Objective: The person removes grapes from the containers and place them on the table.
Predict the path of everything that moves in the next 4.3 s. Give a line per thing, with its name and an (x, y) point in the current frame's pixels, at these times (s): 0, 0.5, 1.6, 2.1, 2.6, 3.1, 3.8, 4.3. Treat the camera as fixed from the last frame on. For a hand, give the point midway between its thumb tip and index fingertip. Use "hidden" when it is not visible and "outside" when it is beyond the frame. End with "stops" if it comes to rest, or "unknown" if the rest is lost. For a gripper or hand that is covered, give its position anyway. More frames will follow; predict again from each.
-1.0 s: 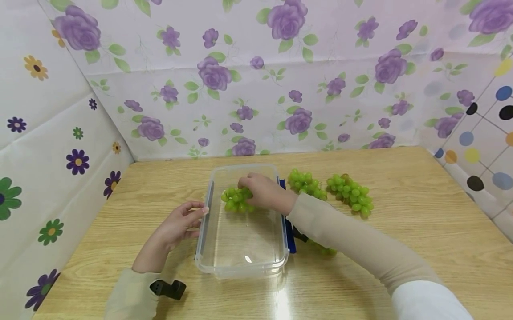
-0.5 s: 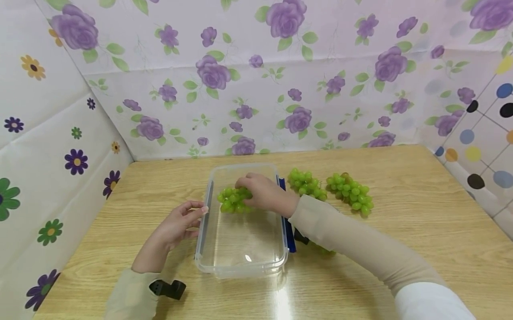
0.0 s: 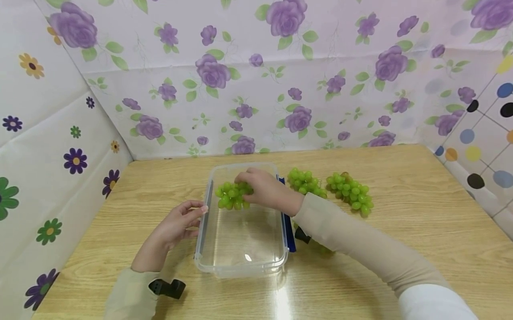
bunch of green grapes: (234, 196) (233, 195) (241, 187) (248, 183) (256, 180) (266, 181) (275, 187) (287, 190)
right hand: (237, 190) (236, 189) (244, 182) (250, 178) (257, 175) (267, 177) (277, 183) (287, 187)

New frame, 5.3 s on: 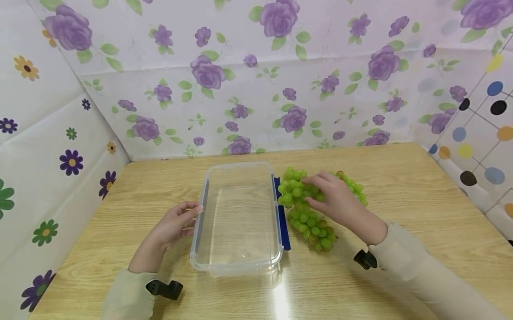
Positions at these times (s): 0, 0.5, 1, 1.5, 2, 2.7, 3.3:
bunch of green grapes: (300, 193) (308, 193) (317, 193) (326, 200) (334, 204) (341, 212) (338, 212)
right hand: (300, 190) (308, 191) (318, 191) (326, 199) (334, 202) stops

